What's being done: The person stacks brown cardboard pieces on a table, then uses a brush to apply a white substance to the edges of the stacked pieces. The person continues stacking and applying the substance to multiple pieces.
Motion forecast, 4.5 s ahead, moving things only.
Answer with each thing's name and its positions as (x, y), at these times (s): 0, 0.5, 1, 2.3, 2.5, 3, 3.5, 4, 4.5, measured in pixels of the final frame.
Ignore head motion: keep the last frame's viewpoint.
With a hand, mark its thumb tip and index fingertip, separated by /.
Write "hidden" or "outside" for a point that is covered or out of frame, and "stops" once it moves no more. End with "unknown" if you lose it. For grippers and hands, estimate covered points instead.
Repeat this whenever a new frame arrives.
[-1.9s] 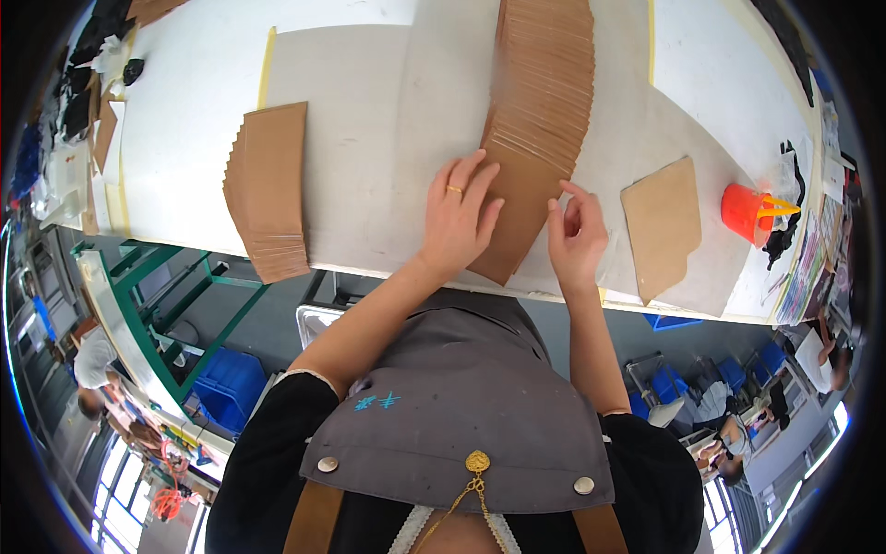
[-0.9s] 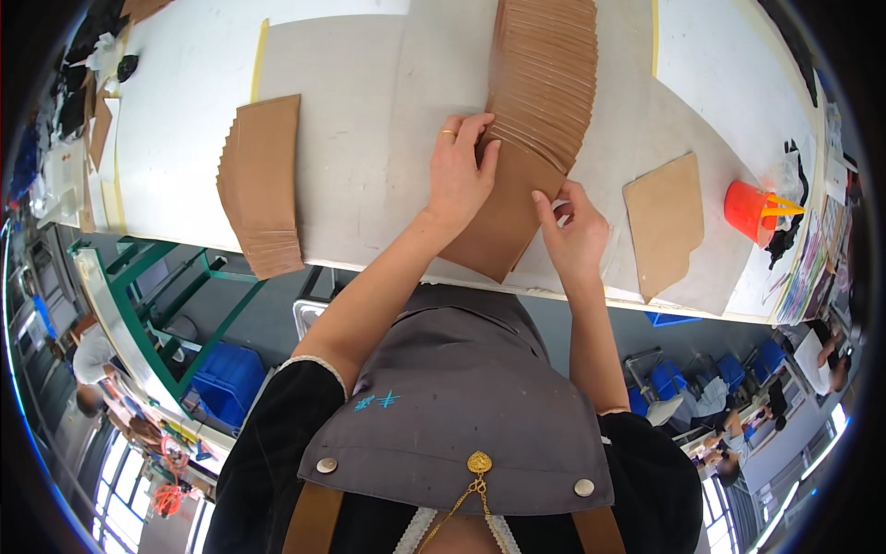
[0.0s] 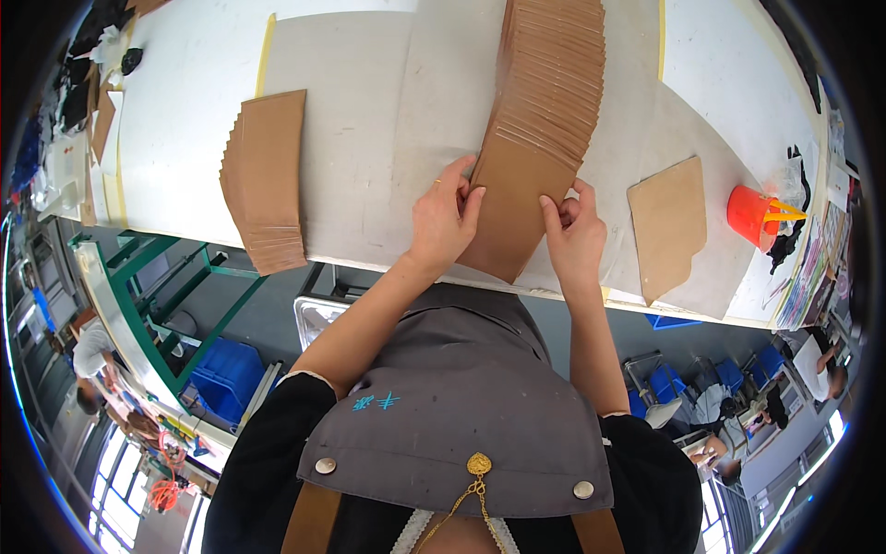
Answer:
brown rectangular cardboard piece: (271, 159) (271, 159) (271, 159) (276, 157) (276, 151) (431, 213) (508, 218) (510, 217) (511, 206)
left hand: (479, 192)/(470, 160) (479, 192)/(473, 162) (479, 191)/(473, 162) (271, 191)/(249, 181) (273, 186)/(249, 175) (400, 216)/(391, 169) (482, 217)/(488, 190) (484, 217)/(488, 194) (304, 185)/(282, 167)
right hand: (545, 199)/(565, 182) (545, 206)/(581, 168) (551, 204)/(579, 169) (297, 139)/(315, 129) (310, 128)/(329, 129) (475, 206)/(489, 201) (543, 219)/(550, 192) (546, 214)/(553, 189) (367, 162)/(371, 154)

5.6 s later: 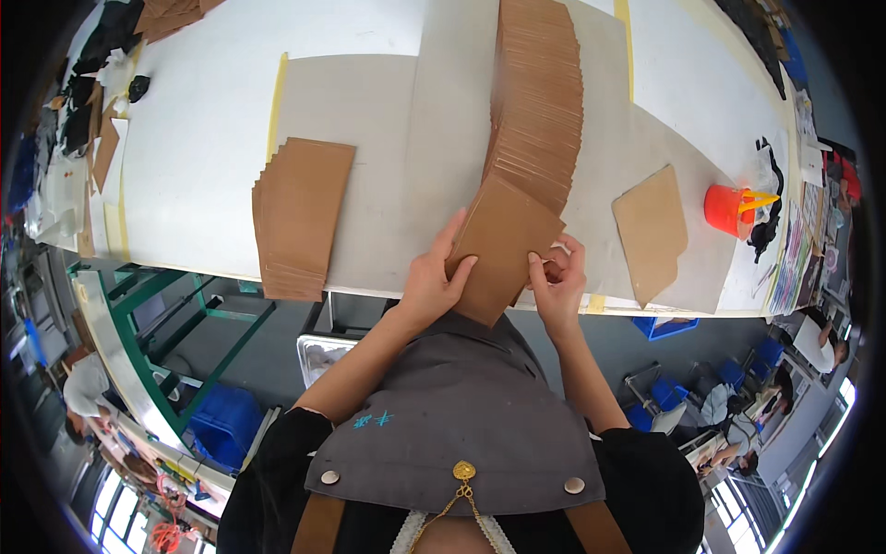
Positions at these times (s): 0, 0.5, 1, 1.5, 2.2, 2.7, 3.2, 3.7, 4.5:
brown rectangular cardboard piece: (309, 202) (309, 202) (309, 202) (312, 197) (338, 180) (490, 248) (502, 251) stops
brown rectangular cardboard piece: hidden hidden hidden hidden (301, 201) (301, 201) (301, 201) (301, 201) (352, 176)
left hand: (468, 259)/(463, 226) (475, 257)/(480, 232) (483, 257)/(484, 231) (303, 219)/(276, 206) (291, 212)/(272, 205) (458, 261)/(453, 219) (472, 256)/(478, 233) (479, 257)/(482, 236) (308, 220)/(275, 207)
right hand: (530, 254)/(546, 236) (533, 246)/(544, 219) (539, 241)/(546, 217) (340, 184)/(353, 185) (365, 184)/(377, 187) (521, 260)/(543, 224) (528, 262)/(539, 231) (532, 258)/(541, 229) (380, 176)/(394, 177)

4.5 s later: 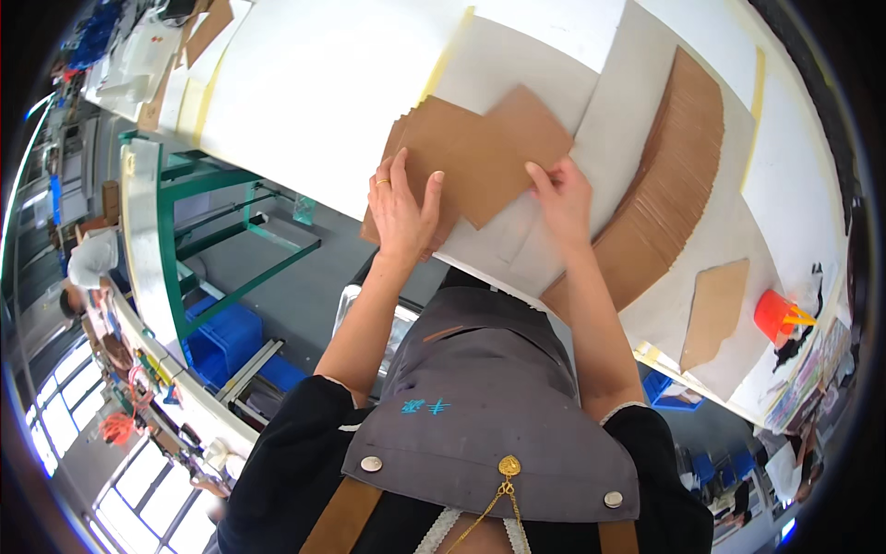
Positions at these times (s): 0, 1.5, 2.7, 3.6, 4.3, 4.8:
brown rectangular cardboard piece: (507, 155) (579, 289) hidden hidden hidden hidden
brown rectangular cardboard piece: (438, 145) (438, 145) (603, 287) (603, 286) (596, 284) hidden
brown rectangular cardboard piece: hidden hidden (431, 174) (431, 174) (493, 152) (606, 282)
left hand: (437, 177)/(403, 150) (551, 251)/(554, 225) (569, 281)/(587, 260) (574, 279)/(584, 259) (425, 184)/(392, 154) (569, 274)/(588, 243)
right hand: (522, 165)/(532, 171) (597, 266)/(604, 251) (605, 303)/(638, 279) (613, 299)/(630, 278) (507, 171)/(519, 179) (602, 306)/(653, 284)

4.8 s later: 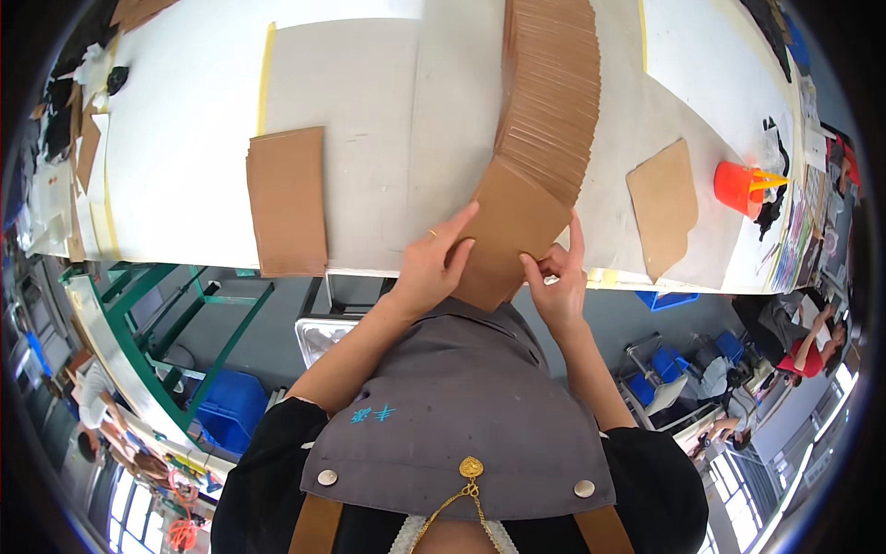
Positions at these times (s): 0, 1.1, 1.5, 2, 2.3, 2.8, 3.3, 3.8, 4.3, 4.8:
brown rectangular cardboard piece: (288, 201) (288, 201) (293, 192) (404, 202) (487, 248) (508, 248) (508, 246) (507, 242) (507, 242) hidden
brown rectangular cardboard piece: hidden hidden hidden (290, 198) (290, 198) (290, 198) (290, 198) (290, 198) (332, 184) (495, 261)
left hand: (470, 236)/(473, 199) (478, 251)/(481, 229) (298, 214)/(262, 202) (330, 213)/(287, 186) (461, 243)/(461, 206) (479, 238)/(486, 219) (483, 237)/(489, 218) (301, 214)/(278, 195) (304, 208)/(272, 196) (455, 253)/(439, 206)
right hand: (524, 254)/(573, 209) (533, 244)/(544, 213) (329, 183)/(338, 180) (454, 192)/(464, 198) (517, 263)/(550, 219) (531, 255)/(541, 223) (531, 252)/(543, 221) (402, 211)/(403, 191) (374, 175)/(387, 180) (509, 272)/(508, 264)

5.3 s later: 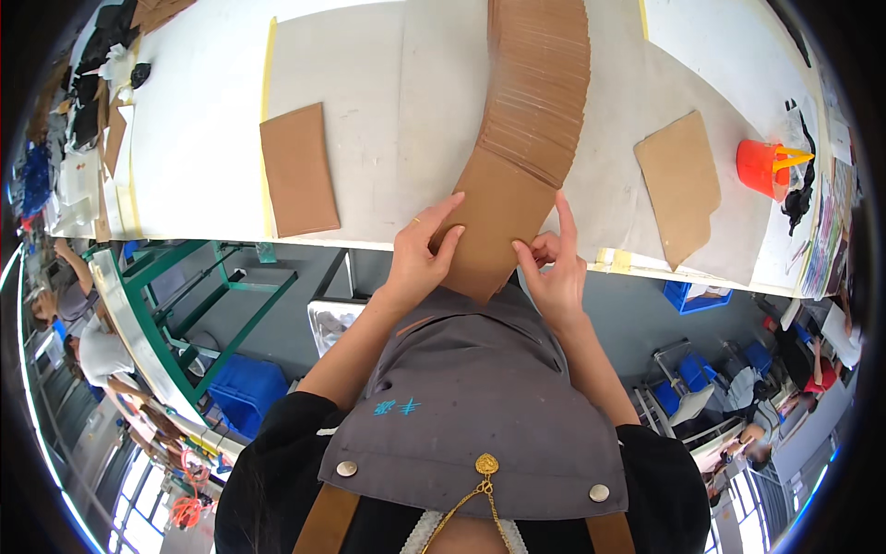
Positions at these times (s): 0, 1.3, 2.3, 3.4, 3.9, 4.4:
brown rectangular cardboard piece: (299, 170) (299, 170) (487, 234) (492, 231) (496, 239) (498, 230)
left hand: (458, 225)/(455, 188) (371, 182)/(349, 160) (452, 230)/(441, 190) (457, 220)/(462, 204) (506, 224)/(508, 187) (526, 220)/(522, 218)
right hand: (520, 241)/(545, 198) (526, 237)/(539, 202) (508, 247)/(527, 204) (512, 245)/(529, 200) (520, 237)/(531, 198) (716, 252)/(727, 239)

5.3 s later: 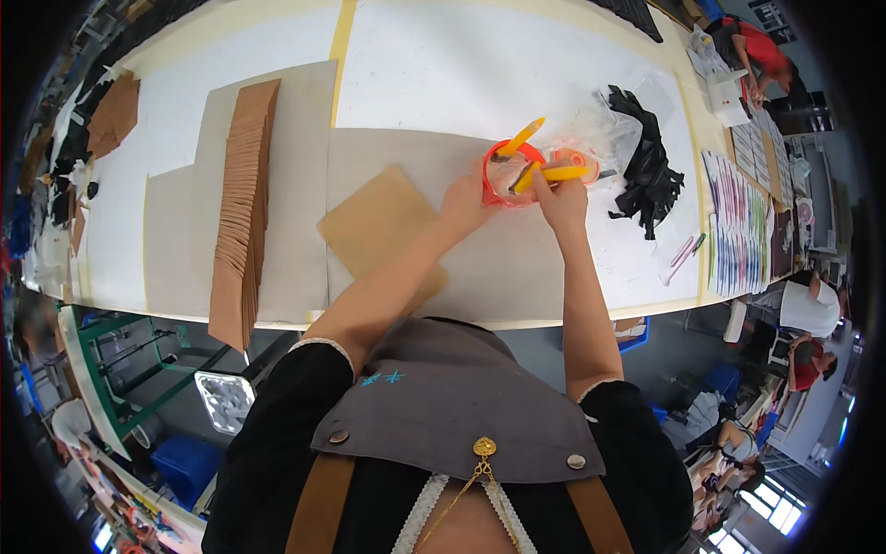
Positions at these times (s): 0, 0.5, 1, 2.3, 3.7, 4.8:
wide yellow-handled brush: (545, 175) (542, 194) (539, 190) (594, 200) (548, 203) (592, 216)
right hand: (529, 172)/(542, 173) (528, 192)/(540, 187) (521, 178)/(526, 174) (583, 190)/(588, 194) (547, 208)/(548, 198) (604, 206)/(603, 222)

